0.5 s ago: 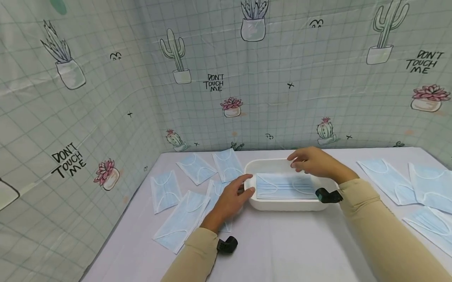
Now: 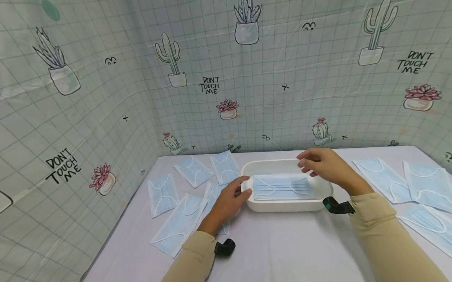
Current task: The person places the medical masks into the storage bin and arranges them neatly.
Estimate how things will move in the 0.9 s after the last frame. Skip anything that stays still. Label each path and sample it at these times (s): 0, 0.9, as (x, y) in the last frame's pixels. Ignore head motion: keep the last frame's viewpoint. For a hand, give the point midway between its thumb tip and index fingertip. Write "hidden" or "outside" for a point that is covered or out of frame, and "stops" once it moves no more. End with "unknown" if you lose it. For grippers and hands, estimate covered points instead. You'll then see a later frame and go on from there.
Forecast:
right hand: (299, 161) (336, 170)

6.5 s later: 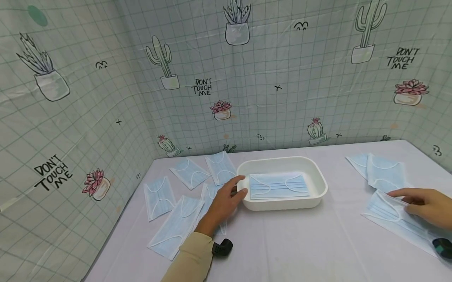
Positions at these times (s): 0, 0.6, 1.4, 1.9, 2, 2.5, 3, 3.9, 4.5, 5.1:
light blue medical mask: (401, 222) (386, 222) (367, 218) (364, 218) (364, 218) (366, 220) (364, 210) (370, 203) (371, 199) (366, 178)
light blue medical mask: (387, 174) (375, 175) (357, 175) (355, 171) stops
right hand: (397, 199) (376, 200) (351, 196) (346, 195) (346, 196) (347, 197) (355, 190) (372, 186) (372, 187) (371, 172)

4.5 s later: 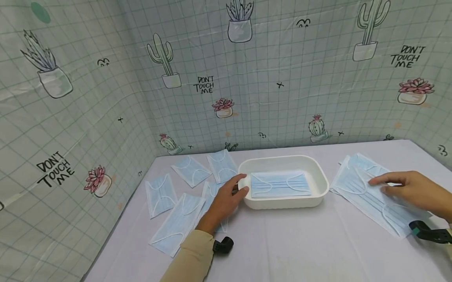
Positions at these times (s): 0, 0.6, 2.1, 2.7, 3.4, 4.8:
light blue medical mask: (372, 197) (367, 177) (332, 151) (317, 151) (300, 159) (284, 180)
right hand: (373, 185) (373, 171) (340, 144) (323, 142) (302, 149) (287, 167)

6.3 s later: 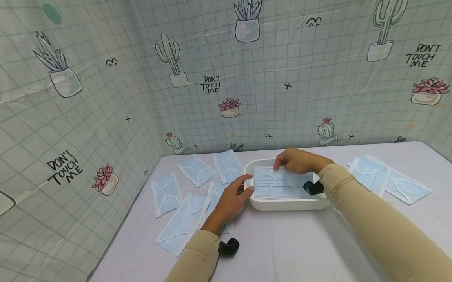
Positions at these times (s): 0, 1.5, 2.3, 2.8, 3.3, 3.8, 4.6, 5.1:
light blue medical mask: (369, 175) (369, 175) (369, 175) (369, 175) (369, 175) (369, 175) (369, 175) (350, 184)
right hand: (283, 168) (280, 166) (295, 151) (322, 149) (341, 154) (371, 163) (390, 174) (380, 176)

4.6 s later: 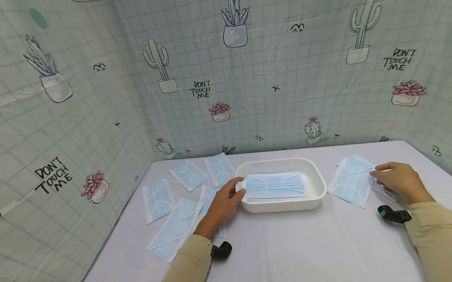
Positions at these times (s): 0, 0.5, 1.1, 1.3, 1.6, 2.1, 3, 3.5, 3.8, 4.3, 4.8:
light blue medical mask: (352, 181) (351, 180) (354, 182) (355, 183) (356, 182) (362, 177) (361, 166) (363, 162) (364, 161) (355, 161) (343, 161)
right hand: (376, 171) (368, 174) (372, 174) (374, 172) (373, 169) (371, 161) (361, 161) (361, 156) (356, 156) (349, 154) (342, 156)

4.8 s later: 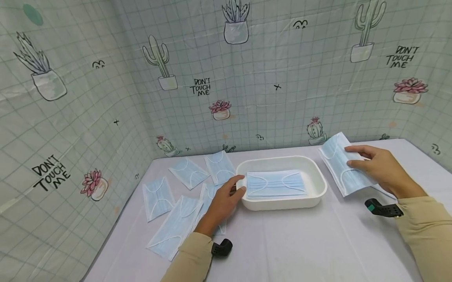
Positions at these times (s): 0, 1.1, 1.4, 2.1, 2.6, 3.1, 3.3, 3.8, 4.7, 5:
light blue medical mask: (347, 164) (326, 152) (324, 150) (311, 152) (298, 158) (286, 163) (283, 168) (278, 175) (275, 183) (276, 183)
right hand: (344, 156) (325, 145) (324, 143) (310, 145) (298, 150) (286, 154) (281, 156) (275, 161) (272, 170) (273, 170)

